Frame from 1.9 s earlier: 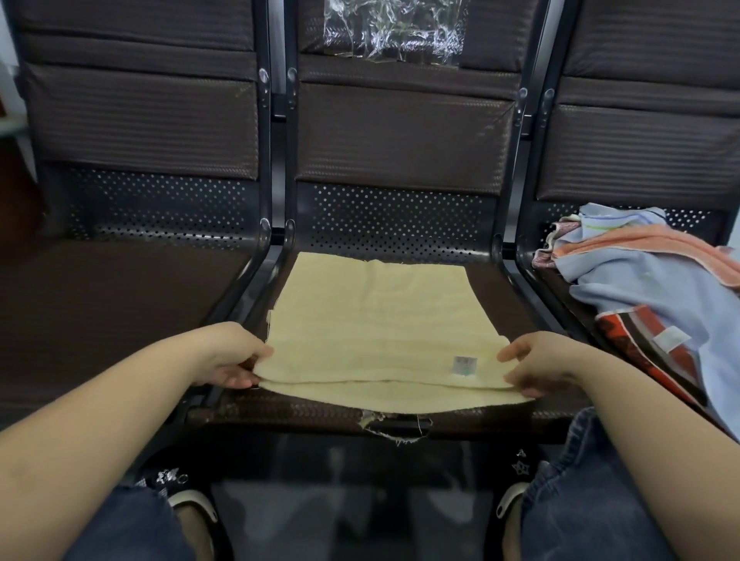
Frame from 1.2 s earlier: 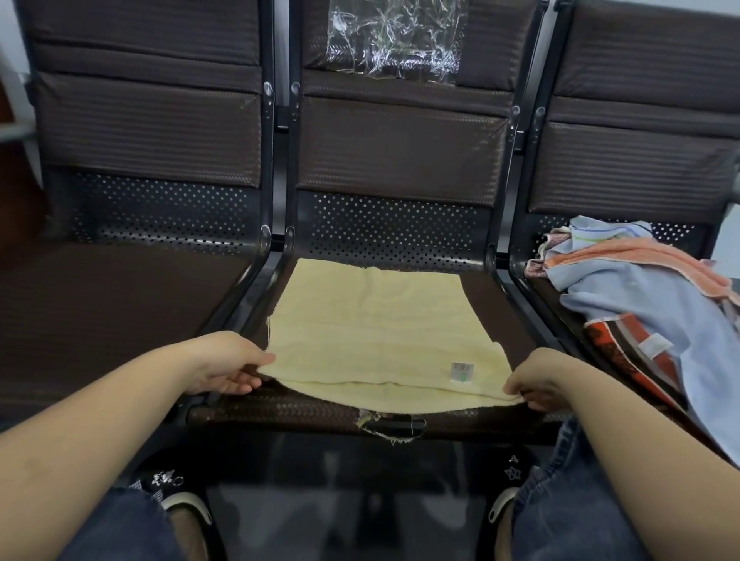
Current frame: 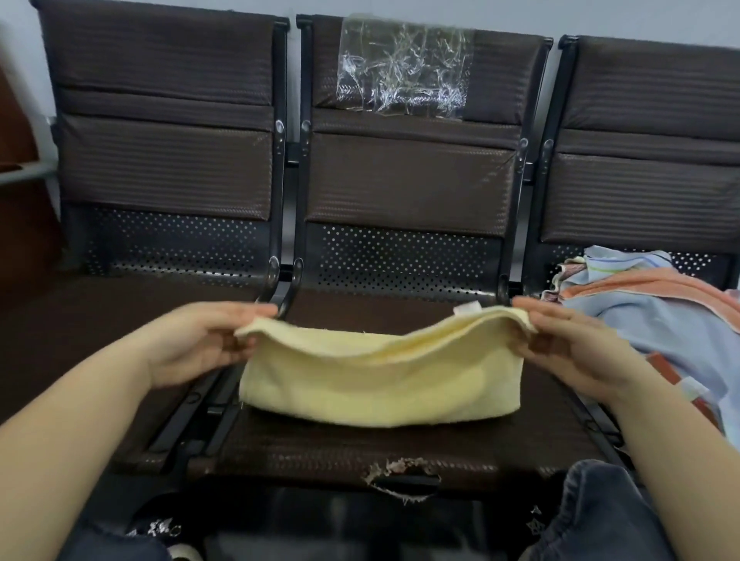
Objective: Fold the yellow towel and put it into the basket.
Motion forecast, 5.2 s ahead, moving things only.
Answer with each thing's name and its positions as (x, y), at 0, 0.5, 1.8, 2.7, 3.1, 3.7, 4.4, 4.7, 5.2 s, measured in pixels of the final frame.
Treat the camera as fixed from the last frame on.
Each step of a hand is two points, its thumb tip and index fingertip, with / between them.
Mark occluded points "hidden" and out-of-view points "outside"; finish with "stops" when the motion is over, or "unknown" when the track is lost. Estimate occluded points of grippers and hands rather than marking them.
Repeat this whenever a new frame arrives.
yellow towel: (382, 372) (379, 356) outside (390, 399) (382, 356) (379, 380) (387, 381) (370, 385) (385, 375)
left hand: (258, 321)/(280, 317) (320, 348)/(329, 336) (216, 476)/(246, 486) (277, 298)/(287, 279) (274, 284)/(286, 264) (255, 405)/(276, 410) (357, 389)/(345, 351) (324, 367)/(299, 331) (289, 409)/(300, 368)
right hand: (538, 325)/(507, 305) (445, 350)/(434, 344) (557, 483)/(538, 493) (503, 311)/(494, 288) (497, 297)/(486, 275) (508, 397)/(495, 403) (365, 377)/(370, 350) (419, 358)/(440, 335) (328, 391)/(340, 358)

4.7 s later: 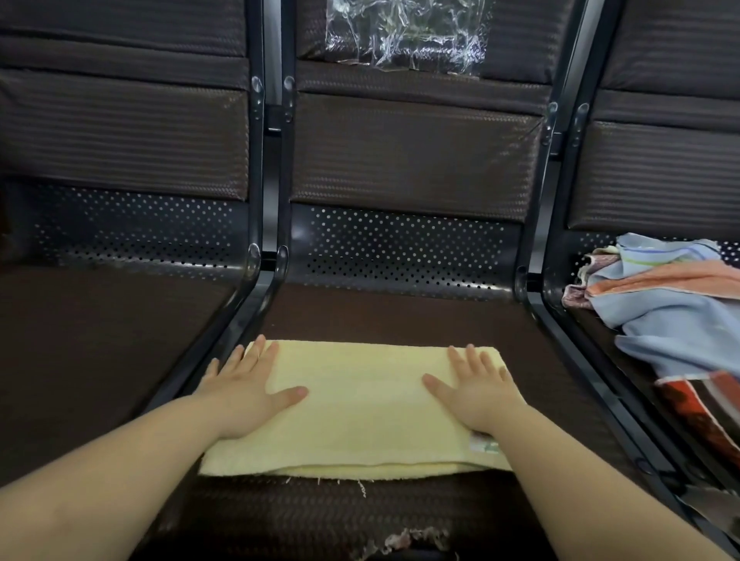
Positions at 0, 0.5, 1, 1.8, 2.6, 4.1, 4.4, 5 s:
yellow towel: (364, 407) (383, 408) (376, 418) (296, 491) (431, 431) (415, 465) (452, 446) outside
left hand: (307, 387)/(278, 338) (248, 469)/(276, 390) (237, 456)/(243, 425) (285, 473)/(298, 415) (394, 360)/(378, 354) (333, 457)/(353, 402) (364, 419)/(380, 369) outside
right hand: (426, 374)/(450, 342) (308, 429)/(327, 378) (253, 447)/(261, 420) (305, 420)/(324, 440) (495, 399)/(503, 418) (485, 452)/(455, 399) (532, 436)/(504, 373) outside

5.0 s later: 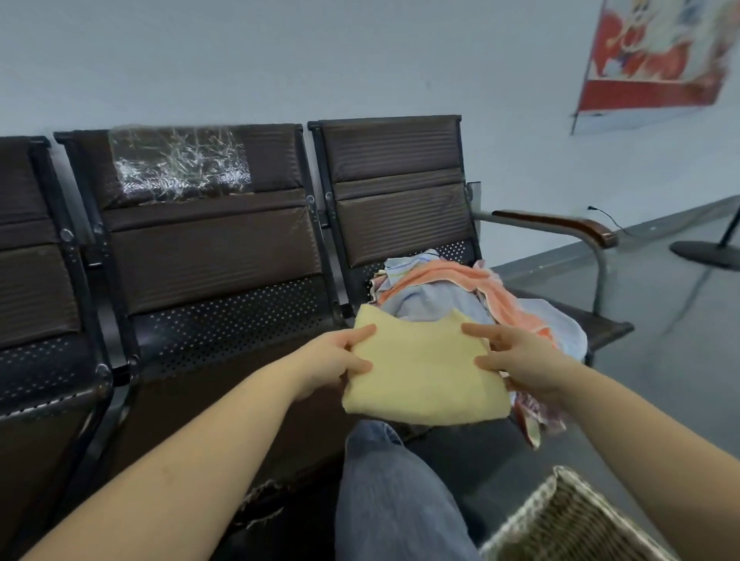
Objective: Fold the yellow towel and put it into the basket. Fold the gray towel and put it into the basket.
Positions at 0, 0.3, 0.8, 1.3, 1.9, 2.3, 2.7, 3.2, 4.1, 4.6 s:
yellow towel: (424, 369) (540, 411) (709, 499) (646, 549) outside outside outside stops
gray striped towel: (430, 301) (430, 301) (430, 301) (430, 301) (430, 301) (430, 301) (430, 301) (430, 301) (451, 317) (448, 315)
left hand: (365, 364)/(374, 326) (470, 396)/(482, 348) (597, 453)/(621, 406) (570, 512)/(605, 480) (541, 550)/(577, 555) outside/(551, 558) outside/(588, 551) (578, 484)/(597, 457) (492, 382)/(490, 370) (495, 371)/(491, 369)
right hand: (477, 361)/(459, 327) (607, 415)/(586, 366) outside outside/(716, 553) outside outside outside (588, 513)/(589, 473) (494, 388)/(498, 374) (496, 380)/(502, 378)

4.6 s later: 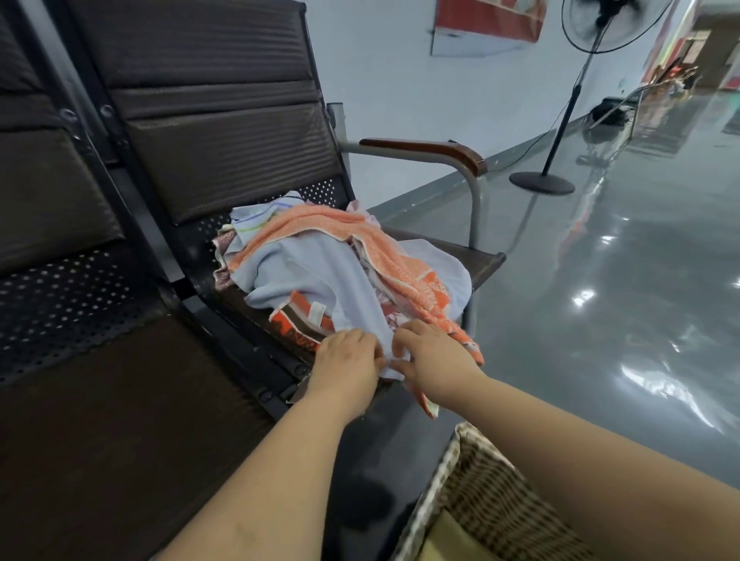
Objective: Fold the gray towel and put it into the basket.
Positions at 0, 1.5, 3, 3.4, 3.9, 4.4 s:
gray striped towel: (318, 278) (277, 319) outside outside outside outside
left hand: (384, 345)/(379, 342) (289, 352)/(304, 344) outside outside outside unknown
right hand: (387, 356)/(393, 351) (273, 316)/(292, 330) outside outside outside outside

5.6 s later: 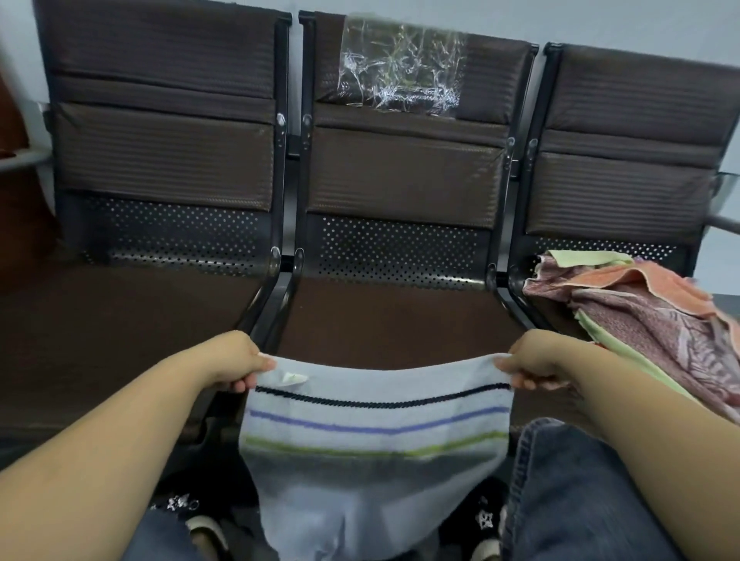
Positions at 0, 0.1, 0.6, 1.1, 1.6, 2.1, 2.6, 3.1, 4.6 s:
gray striped towel: (376, 463) (381, 452) (387, 412) (385, 369) (386, 376) (388, 395) (392, 400) (396, 403) (400, 387)
left hand: (271, 363)/(254, 379) (276, 346)/(271, 363) (353, 369)/(310, 334) (355, 318)/(318, 292) (352, 321)/(338, 311) (310, 389)/(281, 365) (292, 369)/(281, 380) (274, 395)/(289, 389) (282, 320)/(283, 338)
right hand: (496, 360)/(517, 384) (494, 344)/(496, 363) (414, 368)/(445, 346) (410, 315)/(425, 296) (411, 317)/(419, 315) (456, 387)/(472, 353) (473, 376)/(480, 381) (511, 406)/(491, 400) (512, 323)/(513, 338)

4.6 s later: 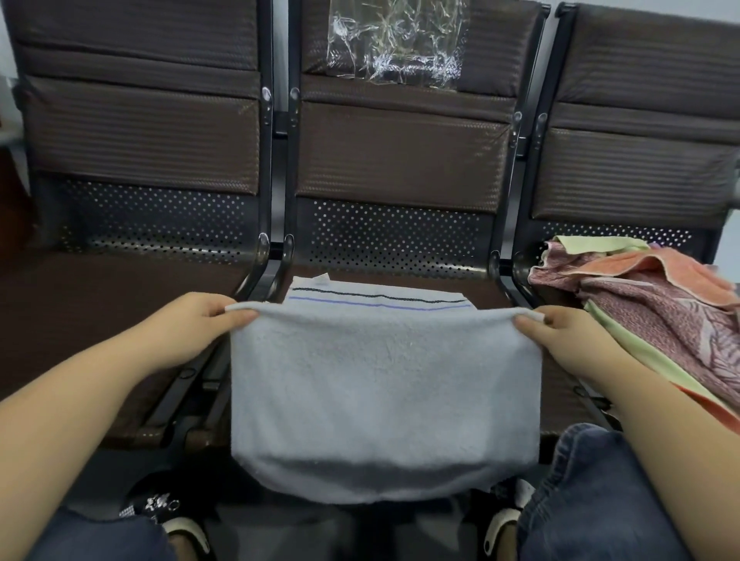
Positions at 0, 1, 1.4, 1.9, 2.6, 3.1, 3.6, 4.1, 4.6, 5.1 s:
gray striped towel: (385, 387) (385, 407) (391, 415) (388, 482) (375, 481) (375, 407) (368, 376) (366, 326) (366, 326) (364, 333)
left hand: (253, 313)/(255, 333) (369, 330)/(361, 350) (337, 313)/(326, 337) (289, 415)/(286, 447) (219, 409)/(217, 440) (250, 313)/(251, 328) (274, 256)/(286, 260) (261, 247)/(273, 250) (288, 260)/(279, 247) (266, 359)/(255, 365)
right hand: (513, 315)/(514, 332) (418, 321)/(421, 338) (434, 321)/(437, 337) (435, 441)/(443, 463) (514, 407)/(521, 431) (496, 316)/(493, 326) (468, 276)/(457, 278) (479, 262)/(465, 262) (463, 271)/(462, 263) (453, 352)/(464, 334)

